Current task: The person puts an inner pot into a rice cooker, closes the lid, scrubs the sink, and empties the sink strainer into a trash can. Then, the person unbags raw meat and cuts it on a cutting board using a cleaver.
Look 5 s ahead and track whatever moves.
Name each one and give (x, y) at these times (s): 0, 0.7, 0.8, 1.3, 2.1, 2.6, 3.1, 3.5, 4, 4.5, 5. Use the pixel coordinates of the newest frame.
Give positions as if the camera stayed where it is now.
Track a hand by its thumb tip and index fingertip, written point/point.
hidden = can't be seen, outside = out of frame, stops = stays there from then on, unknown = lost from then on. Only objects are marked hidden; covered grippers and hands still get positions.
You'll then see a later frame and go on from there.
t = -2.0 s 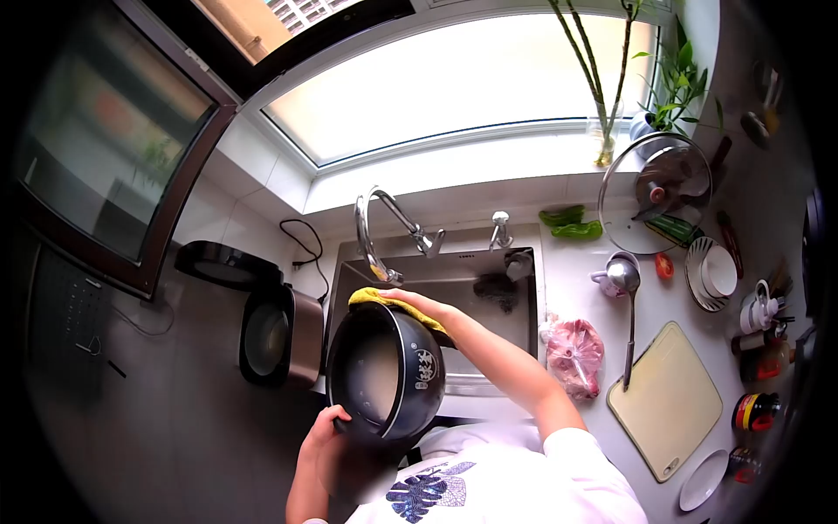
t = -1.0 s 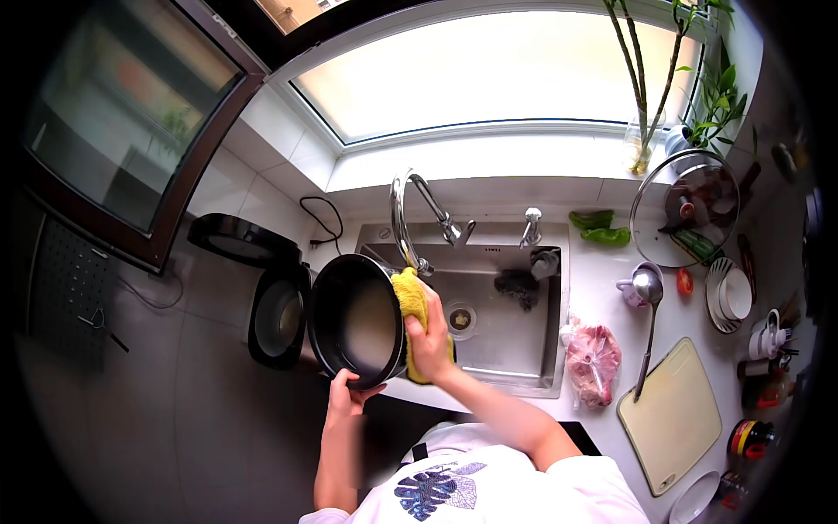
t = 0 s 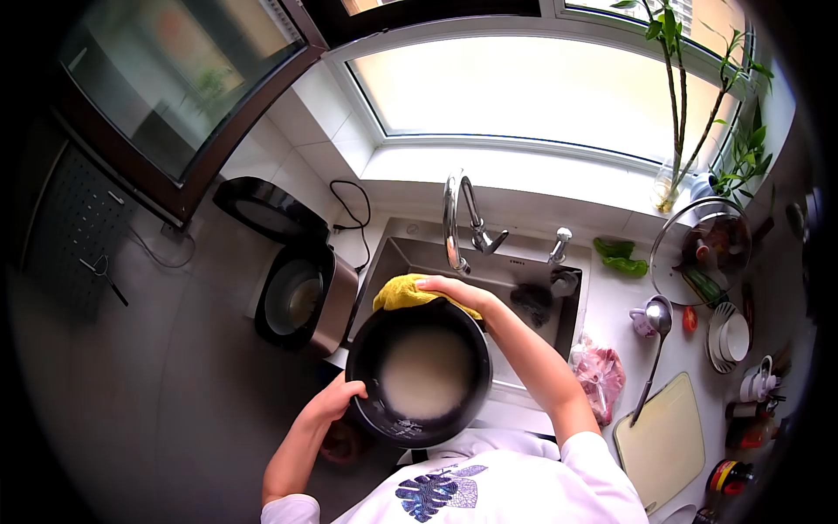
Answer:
black inner pot: (419, 372) (394, 331) (395, 333) (446, 357) (425, 371) (281, 305) (279, 291) (292, 298) (280, 299) (280, 298) hidden
yellow cloth: (409, 292) (466, 347) (473, 334) (566, 288) (614, 309) stops
rice cooker with hinged lid: (302, 295) (302, 295) (302, 295) (302, 295) (302, 295) (302, 295) (302, 295) (302, 295) (302, 295) (265, 279) (298, 295)
left hand: (363, 392)/(376, 383) (350, 371)/(357, 367) (352, 372)/(359, 369) (405, 392)/(408, 373) (396, 408)/(400, 398) (245, 321)/(239, 301) (252, 300)/(256, 292) (267, 296)/(264, 287) (285, 333)/(285, 326) (274, 331)/(273, 322) (253, 330)/(246, 330)
right hand: (416, 280)/(401, 290) (478, 332)/(450, 324) (482, 331)/(466, 313) (571, 300)/(578, 274) (474, 368)/(474, 328) (318, 310)/(326, 277) (295, 298)/(307, 274) (311, 304)/(324, 296) (281, 240)/(278, 213) (256, 227)/(253, 200) (291, 343)/(282, 323)

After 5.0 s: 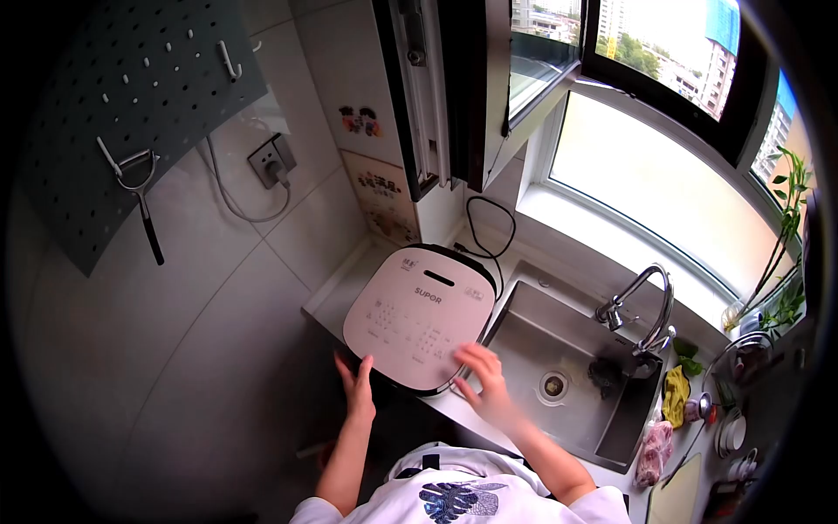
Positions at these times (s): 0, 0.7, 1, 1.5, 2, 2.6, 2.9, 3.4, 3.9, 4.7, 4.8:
rice cooker with hinged lid: (420, 318) (405, 318) (374, 305) (379, 294) stops
steel ladle: (700, 421) (700, 421) (700, 421) (700, 421) (700, 421) (687, 422) (706, 425) (704, 484) (735, 460) (719, 448) (719, 449)
left hand: (368, 356)/(338, 346) (348, 335)/(336, 321) (318, 317)/(309, 309) (400, 333)/(394, 310) (626, 451)/(633, 447) (672, 466)/(674, 462) (665, 455)/(666, 453) (668, 486)/(667, 486) (711, 481)/(708, 484) (717, 444)/(716, 430) (720, 444)/(718, 427)
right hand: (449, 393)/(445, 368) (437, 344)/(472, 333) (400, 327)/(441, 322) (441, 347)/(435, 343) (632, 471)/(630, 465) (673, 461)/(679, 460) (693, 465)/(694, 466) (679, 518)/outside (721, 499)/(726, 497) (713, 485)/(720, 480) (712, 485)/(719, 481)

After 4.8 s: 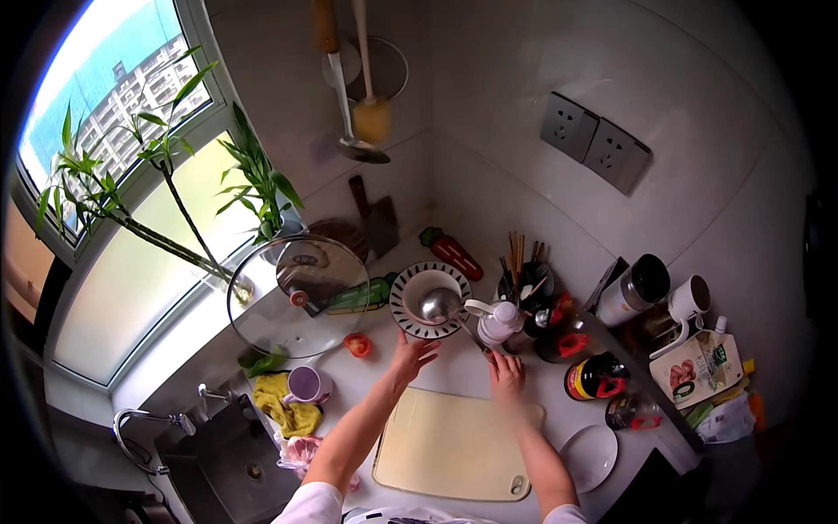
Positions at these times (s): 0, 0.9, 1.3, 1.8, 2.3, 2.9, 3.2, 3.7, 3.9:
cleaver with wooden handle: (377, 220) (370, 209) (410, 235) (407, 439) (468, 427) (472, 434) stops
purple mug: (308, 385) (308, 385) (308, 385) (308, 385) (308, 385) (314, 383) (364, 431) (459, 423) (440, 409)
left hand: (422, 339)/(400, 326) (323, 392)/(330, 384) (353, 405)/(361, 398) (400, 449)/(415, 441) (308, 429)/(302, 420) (305, 397)/(309, 402) (339, 431)/(339, 437) (329, 423)/(320, 403) (299, 408)/(281, 382)
right hand: (489, 365)/(494, 351) (349, 202)/(365, 185) (382, 237)/(391, 231) (449, 510)/(452, 485) (482, 474)/(491, 467) (440, 472)/(448, 457) (358, 454)/(371, 417) (445, 442)/(466, 401) (430, 432)/(444, 387)

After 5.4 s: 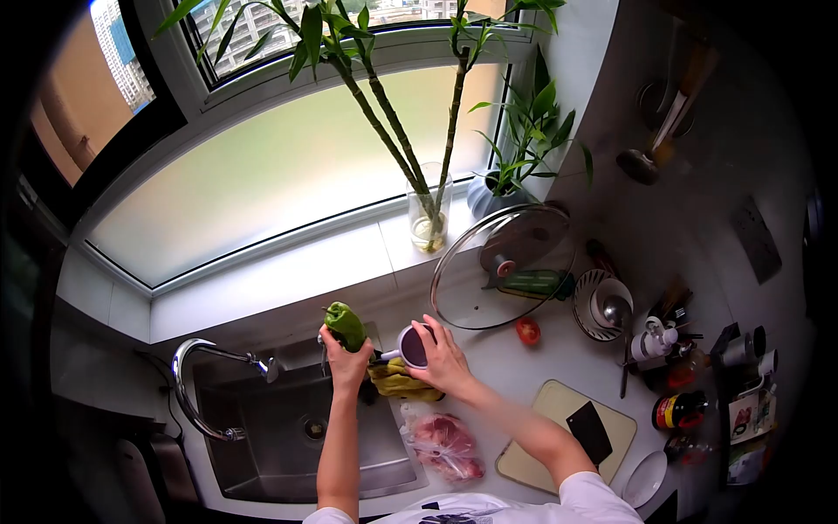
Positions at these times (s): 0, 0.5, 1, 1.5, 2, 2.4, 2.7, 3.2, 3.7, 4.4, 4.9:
yellow cloth: (401, 380) (401, 380) (416, 373) (296, 459) (202, 482) stops
purple mug: (414, 346) (403, 310) stops
pair of green peppers: (344, 326) (349, 359) (476, 377) (473, 376) (483, 374) stops
dark scrubbing rag: hidden hidden (353, 381) (353, 381) (353, 381) (351, 380) (349, 398) (368, 382) (342, 388) (368, 373) (360, 389)
left hand: (367, 340)/(338, 323) (365, 375)/(338, 353) (420, 393)/(418, 359) (283, 481)/(271, 468) (220, 487)/(199, 479) (236, 487)/(223, 482) (235, 488)/(230, 485) stops
right hand: (411, 368)/(417, 321) (396, 332)/(406, 293) (476, 400)/(489, 365) (464, 407)/(467, 380) (346, 438)/(335, 420) (352, 402)/(340, 379) (342, 400)/(345, 382) (365, 386)/(361, 369) (338, 398)/(335, 379) (362, 387)/(363, 372) (354, 398)/(356, 383)

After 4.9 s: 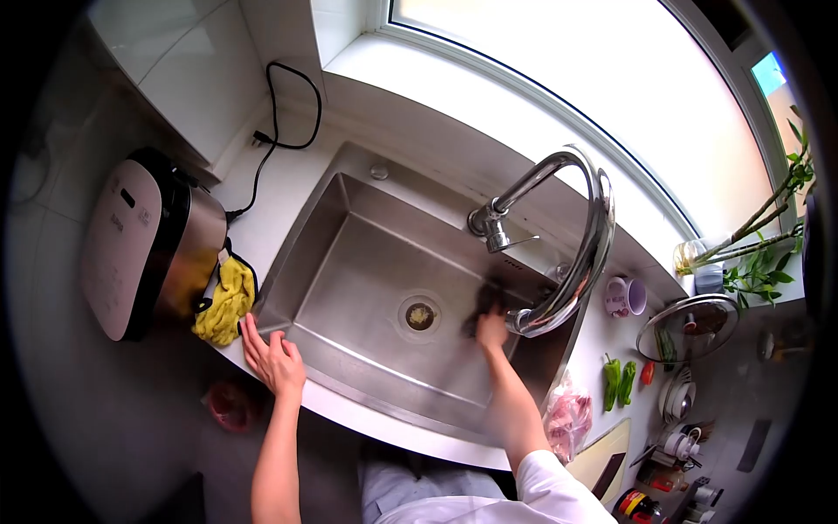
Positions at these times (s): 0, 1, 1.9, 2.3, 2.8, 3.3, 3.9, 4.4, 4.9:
dark scrubbing rag: (487, 310) (443, 284) (489, 344) (449, 266) (409, 308) (389, 314) (355, 212) (376, 247) (391, 278)
right hand: (483, 316)/(495, 304) (444, 295)/(444, 273) (485, 348)/(502, 330) (437, 281)/(446, 261) (416, 316)/(399, 323) (390, 326)/(383, 331) (340, 231)/(327, 228) (376, 257)/(358, 253) (389, 288)/(371, 294)

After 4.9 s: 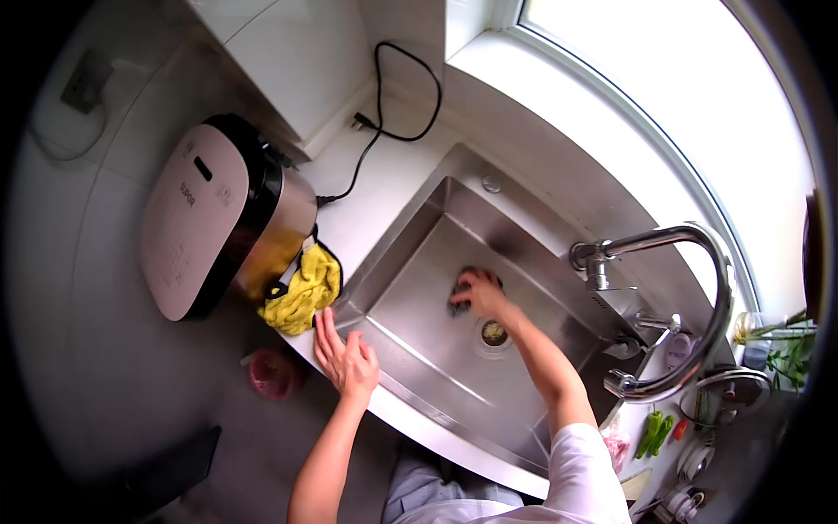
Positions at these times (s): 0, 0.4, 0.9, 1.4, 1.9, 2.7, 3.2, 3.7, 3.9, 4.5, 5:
dark scrubbing rag: (473, 287) (505, 280) (528, 320) (574, 322) (524, 402) (518, 332) (574, 349) (574, 349) (574, 349) (574, 349) hidden
metal sink strainer: (495, 333) (495, 333) (495, 333) (495, 333) (495, 333) (495, 333) (495, 333) (526, 353) (502, 395) (267, 413) (244, 381)
right hand: (472, 299)/(452, 302) (506, 297)/(492, 284) (532, 330)/(535, 316) (570, 337)/(572, 325) (533, 398)/(550, 395) (520, 341)/(533, 325) (508, 341)/(526, 326) (533, 359)/(540, 357) (514, 397)/(525, 396) (287, 414)/(296, 416) (249, 377)/(247, 374)

